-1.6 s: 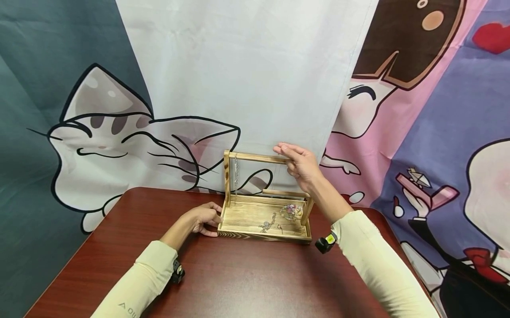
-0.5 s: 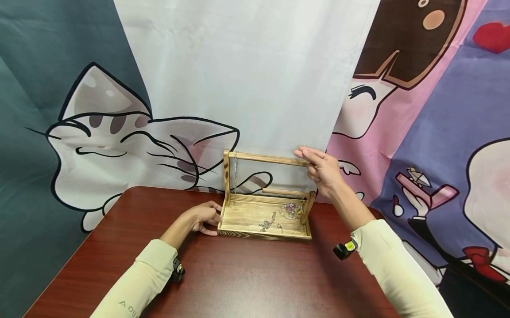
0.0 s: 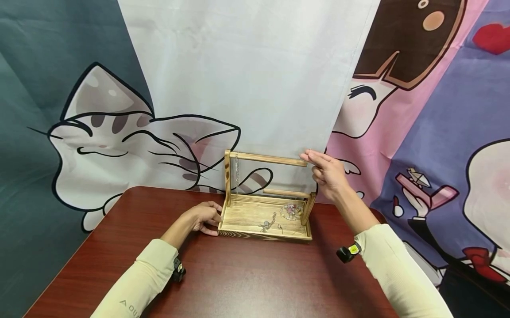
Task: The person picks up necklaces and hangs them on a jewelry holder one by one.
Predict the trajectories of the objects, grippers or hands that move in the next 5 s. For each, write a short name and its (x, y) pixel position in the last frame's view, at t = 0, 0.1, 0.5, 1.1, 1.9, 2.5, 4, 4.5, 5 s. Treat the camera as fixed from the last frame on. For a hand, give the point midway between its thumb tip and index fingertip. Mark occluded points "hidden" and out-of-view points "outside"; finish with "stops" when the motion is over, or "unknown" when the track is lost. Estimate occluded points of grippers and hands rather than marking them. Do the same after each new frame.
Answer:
thin fine silver chain necklace: (304, 176) (304, 176) (305, 177) (291, 178) (272, 178) (260, 177) (245, 178) stops
right hand: (308, 153) (309, 153) (310, 155) (293, 156) (273, 157) (263, 156) (245, 166) (250, 171) (249, 186)

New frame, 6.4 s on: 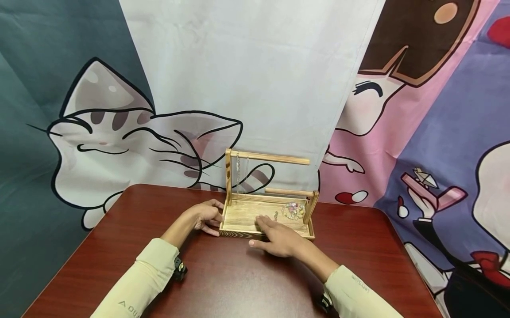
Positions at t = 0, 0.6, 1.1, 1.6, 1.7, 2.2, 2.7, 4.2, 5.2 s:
silver chain necklace with round pendant: (275, 216) (275, 216) (271, 221) (265, 218) (263, 217) stops
right hand: (252, 231) (260, 234) (253, 233) (245, 221) (244, 220) (248, 216) (260, 213) (262, 209) (265, 212)

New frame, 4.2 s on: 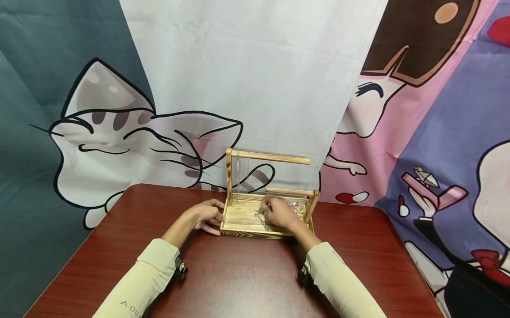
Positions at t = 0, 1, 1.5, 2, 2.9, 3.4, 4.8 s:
silver chain necklace with round pendant: (261, 216) (261, 216) (262, 216) (262, 216) (263, 218) (262, 214) (273, 198)
right hand: (263, 209) (265, 212) (270, 212) (264, 211) (260, 203) (260, 198) (276, 167)

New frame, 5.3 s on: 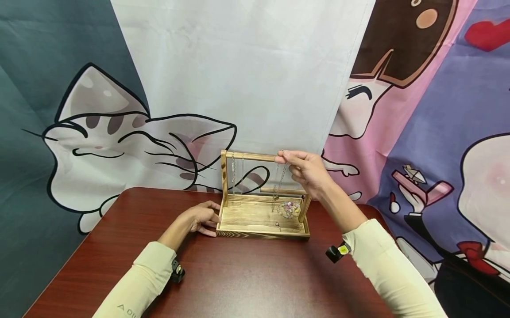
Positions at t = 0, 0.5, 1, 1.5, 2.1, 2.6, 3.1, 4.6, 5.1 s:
silver chain necklace with round pendant: (279, 181) (292, 164) (306, 150) (307, 154) (305, 159) (294, 163) (284, 167) (255, 181) (249, 185)
right hand: (281, 153) (296, 134) (312, 115) (315, 118) (308, 125) (298, 129) (286, 133) (251, 149) (247, 159)

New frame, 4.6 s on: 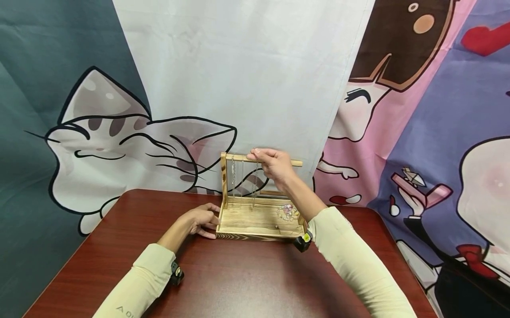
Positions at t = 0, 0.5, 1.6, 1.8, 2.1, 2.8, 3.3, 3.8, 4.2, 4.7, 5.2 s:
right hand: (251, 151) (247, 161) (258, 171) (260, 173) (261, 178) (253, 197) (253, 205) (265, 211) (271, 211) (269, 213) (260, 217)

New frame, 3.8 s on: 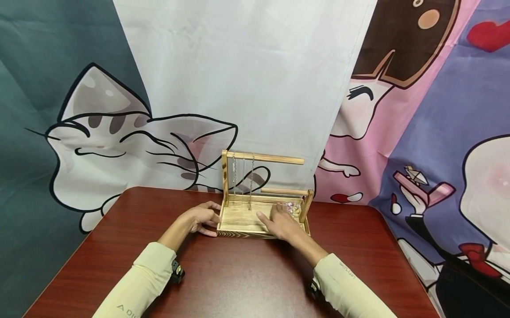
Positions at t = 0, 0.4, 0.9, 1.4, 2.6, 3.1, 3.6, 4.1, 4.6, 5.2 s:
necklace with pink and purple charms: (292, 209) (292, 209) (291, 208) (282, 208) (264, 215) stops
right hand: (266, 209) (272, 209) (270, 211) (261, 215) (260, 215) (259, 220) (262, 209) (263, 206) (263, 207) (264, 197)

